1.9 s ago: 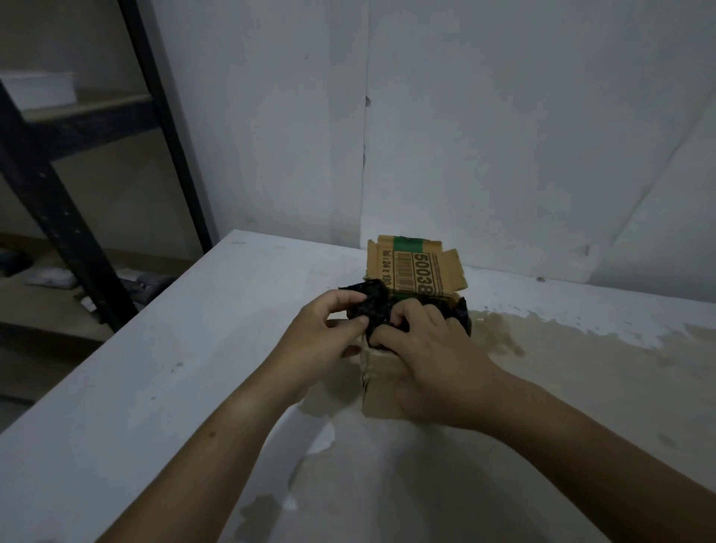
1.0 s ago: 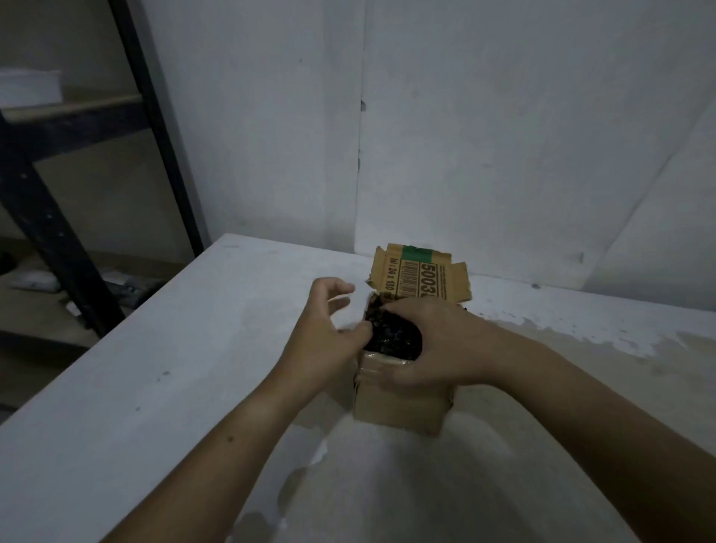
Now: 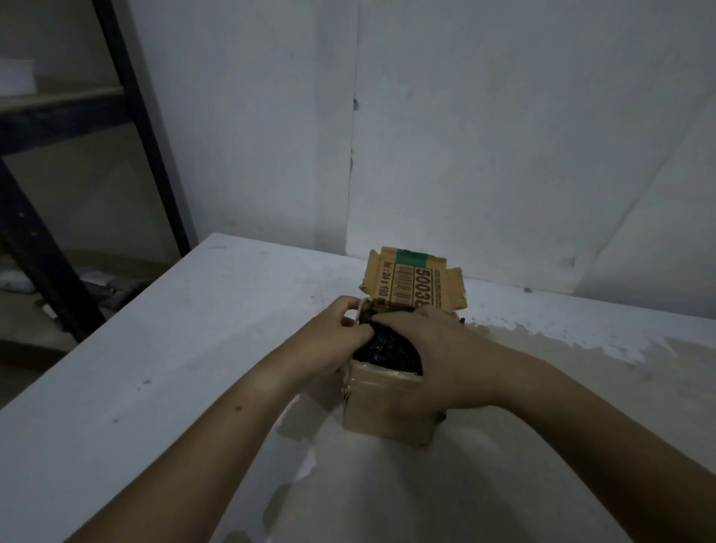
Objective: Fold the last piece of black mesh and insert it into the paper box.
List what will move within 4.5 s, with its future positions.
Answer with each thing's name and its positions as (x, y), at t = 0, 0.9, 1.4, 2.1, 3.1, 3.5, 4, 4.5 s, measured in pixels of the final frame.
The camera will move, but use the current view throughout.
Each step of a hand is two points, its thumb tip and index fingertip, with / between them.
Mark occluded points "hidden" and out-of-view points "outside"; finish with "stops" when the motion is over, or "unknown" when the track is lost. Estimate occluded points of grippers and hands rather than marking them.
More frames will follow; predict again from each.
black mesh: (395, 345) (408, 341) (410, 342) (406, 340) (398, 340) (404, 340) stops
left hand: (371, 325)/(377, 308) (382, 328)/(361, 303) (390, 330)/(368, 336) (377, 318)/(374, 323) (377, 311)/(363, 318) (380, 331)/(376, 326) (385, 349)/(372, 329) (381, 342)/(378, 315)
right hand: (380, 402)/(360, 313) (424, 416)/(450, 337) (427, 424)/(437, 360) (430, 352)/(426, 336) (399, 380)/(383, 358) (401, 389)/(397, 365) (413, 408)/(421, 384) (476, 309)/(496, 281)

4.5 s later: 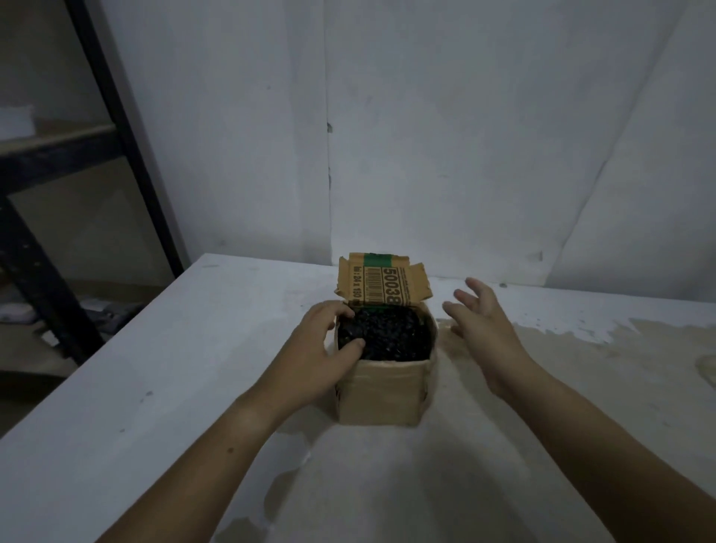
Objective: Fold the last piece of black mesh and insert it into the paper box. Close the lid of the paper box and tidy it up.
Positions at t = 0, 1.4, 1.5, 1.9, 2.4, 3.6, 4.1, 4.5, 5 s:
left hand: (362, 337)/(359, 313) (350, 318)/(345, 313) (349, 319)/(344, 310) (348, 319)/(341, 302) (341, 339)/(353, 304) (351, 323)/(348, 291) (349, 327)/(378, 307) stops
right hand: (446, 301)/(464, 276) (437, 319)/(424, 310) (436, 320)/(428, 309) (434, 326)/(423, 312) (430, 338)/(422, 327) (427, 345)/(424, 344) (404, 351)/(431, 299) (389, 401)/(405, 419) (381, 405)/(376, 414)

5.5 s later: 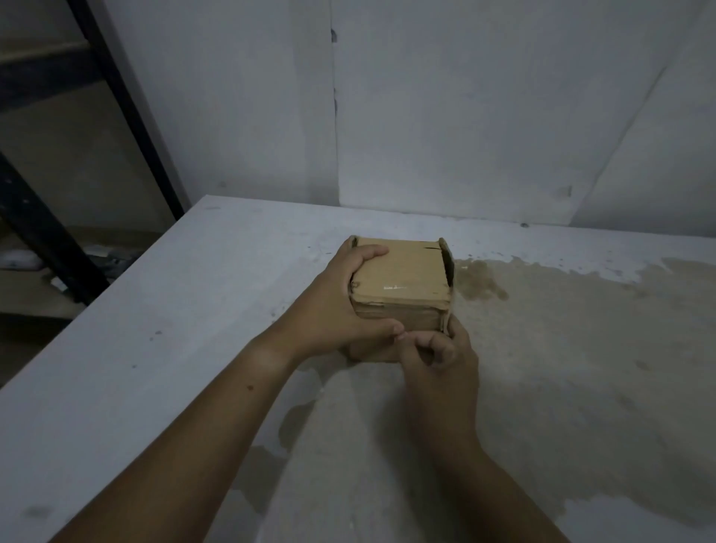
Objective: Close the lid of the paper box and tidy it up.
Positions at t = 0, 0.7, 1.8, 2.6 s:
left hand: (404, 328)/(389, 248) (402, 332)/(388, 247) (403, 320)/(377, 238) (385, 326)/(375, 271)
right hand: (402, 335)/(394, 342) (402, 324)/(465, 250) (403, 316)/(447, 243) (406, 325)/(437, 257)

